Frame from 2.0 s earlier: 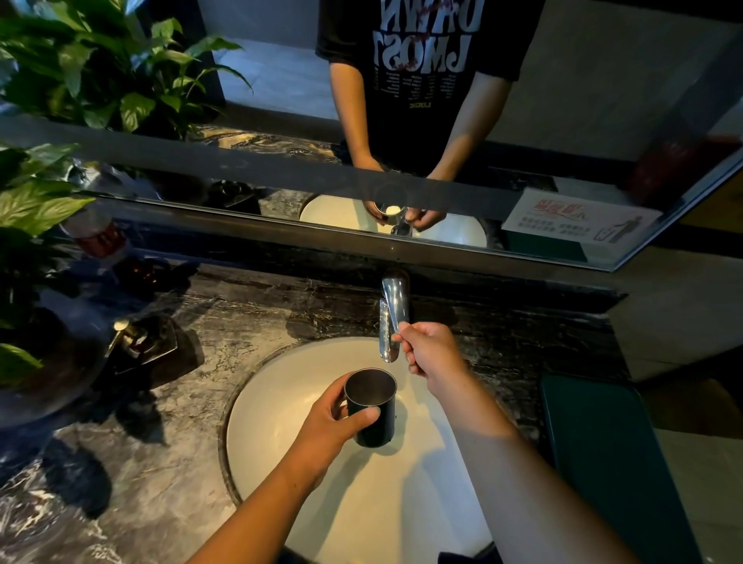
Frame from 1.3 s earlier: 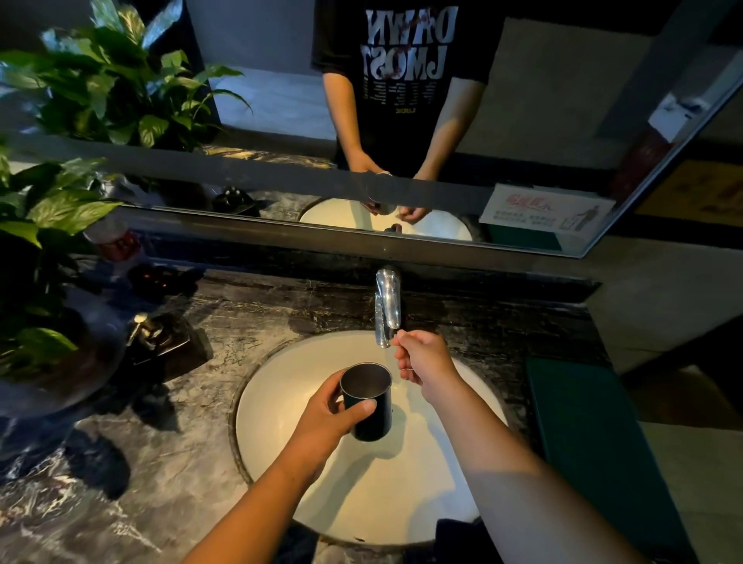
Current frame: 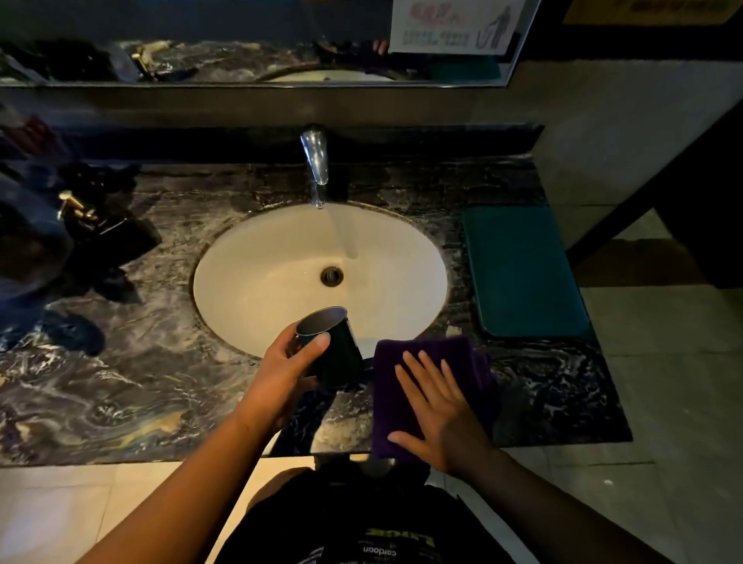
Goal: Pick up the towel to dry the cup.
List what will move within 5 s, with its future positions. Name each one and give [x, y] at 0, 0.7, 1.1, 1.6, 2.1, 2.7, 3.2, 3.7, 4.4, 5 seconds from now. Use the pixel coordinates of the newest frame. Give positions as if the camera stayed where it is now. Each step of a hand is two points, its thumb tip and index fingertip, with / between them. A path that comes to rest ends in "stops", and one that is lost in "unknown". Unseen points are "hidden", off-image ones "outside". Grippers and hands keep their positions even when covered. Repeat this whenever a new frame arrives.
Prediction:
dark green metal cup: [331, 345] [336, 341] [333, 353] [339, 349] [343, 327] [345, 286] [324, 257] [338, 265] [333, 264] [324, 277]
purple towel: [431, 395] [430, 396] [430, 394] [436, 381] [424, 373] [437, 309] [390, 282] [397, 282] [396, 282] [387, 294]
left hand: [327, 340]/[327, 322] [329, 333]/[330, 319] [328, 346]/[327, 331] [332, 341]/[331, 327] [334, 314]/[338, 303] [317, 254]/[349, 259] [345, 238]/[321, 224] [347, 246]/[343, 230] [317, 233]/[327, 235] [336, 248]/[308, 245]
right hand: [388, 435]/[399, 370] [392, 476]/[390, 376] [382, 454]/[390, 378] [401, 390]/[393, 360] [463, 333]/[426, 332] [481, 254]/[430, 250] [381, 242]/[350, 232] [399, 230]/[349, 222] [394, 243]/[362, 232] [373, 258]/[344, 250]

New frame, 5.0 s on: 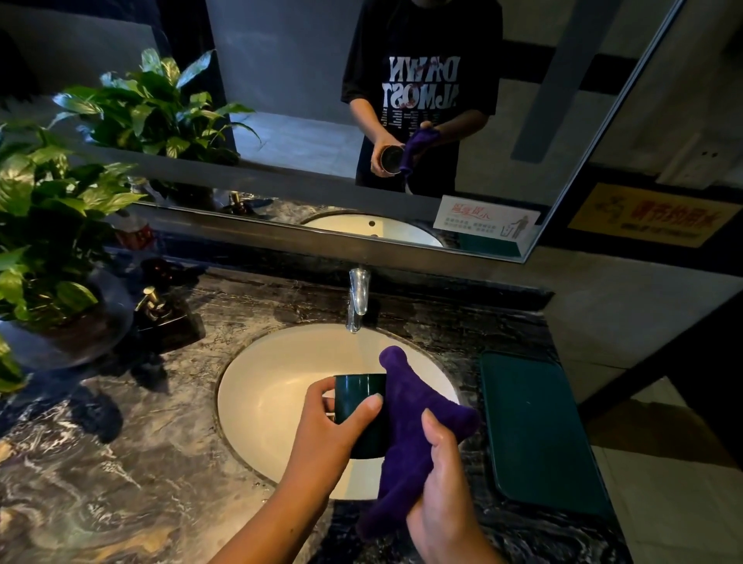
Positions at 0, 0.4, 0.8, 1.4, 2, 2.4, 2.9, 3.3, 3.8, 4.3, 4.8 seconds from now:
dark green metal cup: [361, 414] [362, 410] [367, 409] [382, 410] [374, 410] [370, 406] [372, 406] [378, 406] [368, 408] stops
purple towel: [410, 436] [410, 434] [418, 428] [424, 438] [422, 432] [416, 434] [417, 435] [427, 424] [417, 427] stops
left hand: [379, 392]/[350, 378] [383, 399]/[352, 381] [375, 395]/[363, 386] [359, 388]/[389, 397] [360, 391]/[362, 385] [396, 407]/[358, 378] [404, 410]/[359, 380] [385, 399]/[363, 378] [392, 403]/[381, 390] [377, 403]/[376, 390] [381, 411]/[360, 391]
right hand: [415, 412]/[383, 392] [414, 416]/[388, 393] [421, 398]/[389, 378] [447, 396]/[402, 378] [442, 395]/[401, 377] [428, 402]/[389, 383] [419, 411]/[386, 393] [434, 399]/[400, 374] [420, 400]/[388, 376] [406, 405]/[383, 381] [412, 403]/[387, 381]

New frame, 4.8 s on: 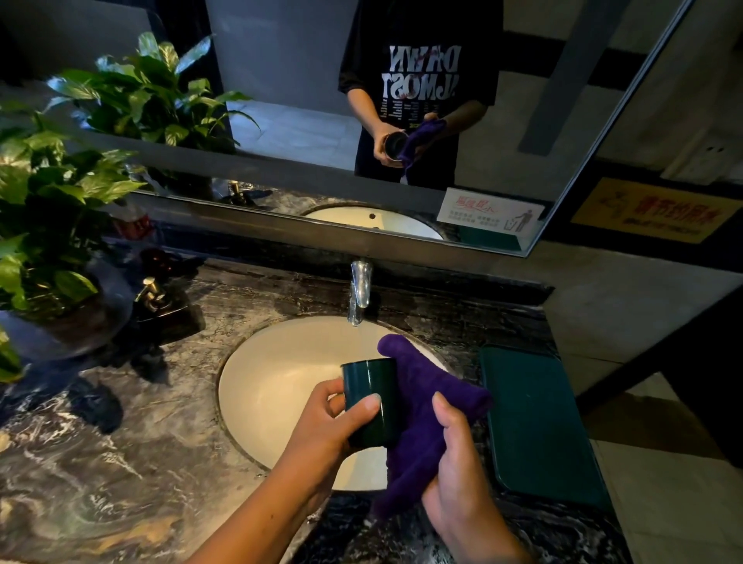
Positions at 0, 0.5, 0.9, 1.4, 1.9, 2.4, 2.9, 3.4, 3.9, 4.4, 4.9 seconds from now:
dark green metal cup: [371, 402] [373, 404] [373, 407] [385, 418] [406, 388] [401, 394] [398, 387] [401, 394] [375, 382] [357, 371] [406, 324]
purple towel: [421, 419] [422, 420] [422, 421] [435, 427] [410, 463] [439, 440] [436, 440] [425, 456] [468, 433] [446, 391] [436, 374]
left hand: [387, 403]/[365, 383] [390, 392]/[380, 385] [389, 384]/[387, 377] [398, 421]/[388, 386] [414, 408]/[400, 369] [429, 431]/[406, 372] [422, 425]/[404, 366] [425, 431]/[403, 365] [391, 420]/[378, 344] [372, 379]/[361, 342] [411, 278]/[408, 282]
right hand: [419, 395]/[392, 374] [422, 394]/[395, 371] [422, 395]/[396, 366] [441, 395]/[405, 378] [456, 396]/[403, 380] [477, 390]/[418, 372] [469, 385]/[407, 377] [456, 394]/[396, 391] [511, 404]/[466, 381] [451, 363]/[414, 354] [444, 310]/[420, 291]

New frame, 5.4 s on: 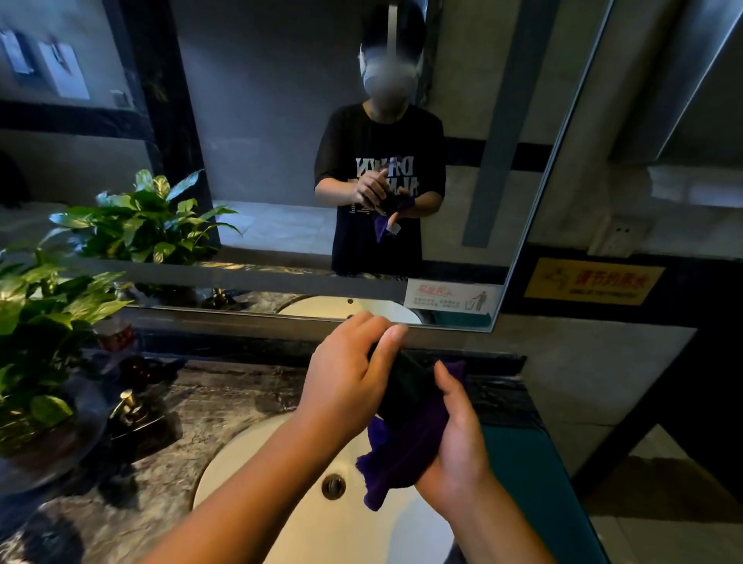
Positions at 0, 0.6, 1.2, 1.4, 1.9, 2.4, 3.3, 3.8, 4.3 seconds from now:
dark green metal cup: [402, 381] [380, 421] [372, 459] [379, 460] [379, 468] [380, 463] [379, 483] stops
purple towel: [412, 440] [430, 432] [401, 504] [415, 485] [410, 499] [416, 460] [418, 486] [405, 528] [413, 485]
left hand: [399, 320]/[401, 345] [356, 360]/[384, 388] [362, 431]/[359, 398] [348, 392]/[361, 389] [351, 422]/[347, 400] [357, 425]/[380, 430] [352, 423]/[352, 405] [375, 469]/[366, 406] [366, 432]/[367, 426]
right hand: [433, 364]/[391, 366] [390, 417]/[411, 354] [379, 447]/[367, 440] [376, 441]/[391, 407] [378, 449]/[381, 435] [380, 464]/[403, 392] [379, 475]/[399, 411] [379, 475]/[378, 443] [375, 488]/[408, 408]

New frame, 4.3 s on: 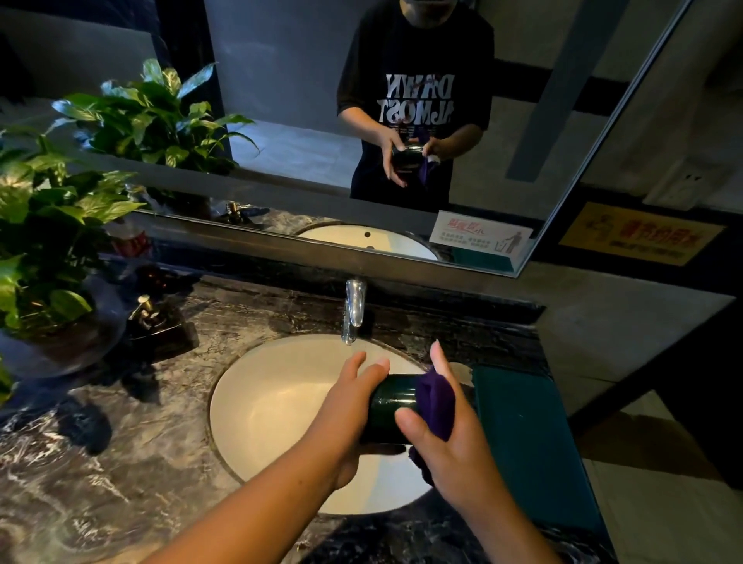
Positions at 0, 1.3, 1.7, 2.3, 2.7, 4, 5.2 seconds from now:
dark green metal cup: [395, 409] [389, 423] [385, 417] [379, 428] [388, 428] [322, 453] [336, 478]
purple towel: [435, 412] [428, 441] [424, 441] [415, 446] [429, 444] [458, 501] [422, 544]
left hand: [387, 358]/[386, 353] [377, 375]/[373, 342] [381, 385]/[352, 330] [371, 383]/[360, 357] [382, 382]/[377, 365] [306, 428]/[327, 436] [321, 456]/[357, 465]
right hand: [397, 411]/[435, 339] [389, 418]/[420, 356] [392, 403]/[405, 359] [380, 423]/[402, 364] [395, 415]/[414, 366] [504, 477]/[464, 448] [375, 553]/[389, 504]

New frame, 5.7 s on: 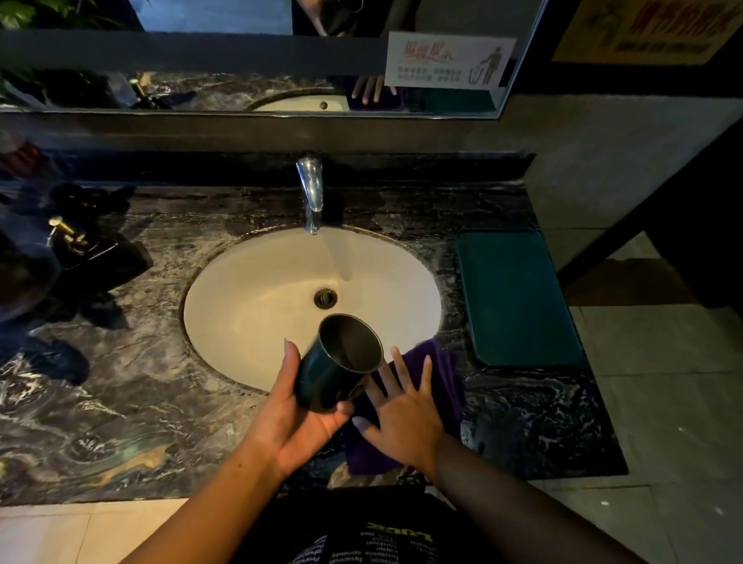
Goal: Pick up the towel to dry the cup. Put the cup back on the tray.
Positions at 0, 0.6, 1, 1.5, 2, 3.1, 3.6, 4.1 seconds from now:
dark green metal cup: [337, 363] [319, 362] [330, 364] [338, 388] [339, 369] [518, 288] [527, 264] [523, 272]
purple towel: [409, 407] [423, 438] [417, 420] [420, 428] [411, 430] stops
left hand: [304, 341]/[359, 343] [285, 345]/[338, 344] [299, 345]/[352, 344] [304, 375]/[360, 370] [302, 350]/[364, 348] [511, 303]/[502, 267] [526, 281]/[513, 249] [519, 292]/[507, 258]
right hand: [355, 418]/[362, 369] [376, 483]/[394, 419] [368, 446]/[375, 376] [369, 448]/[380, 382] [347, 389]/[358, 334] [519, 305]/[521, 266] [534, 284]/[534, 246] [527, 294]/[535, 255]

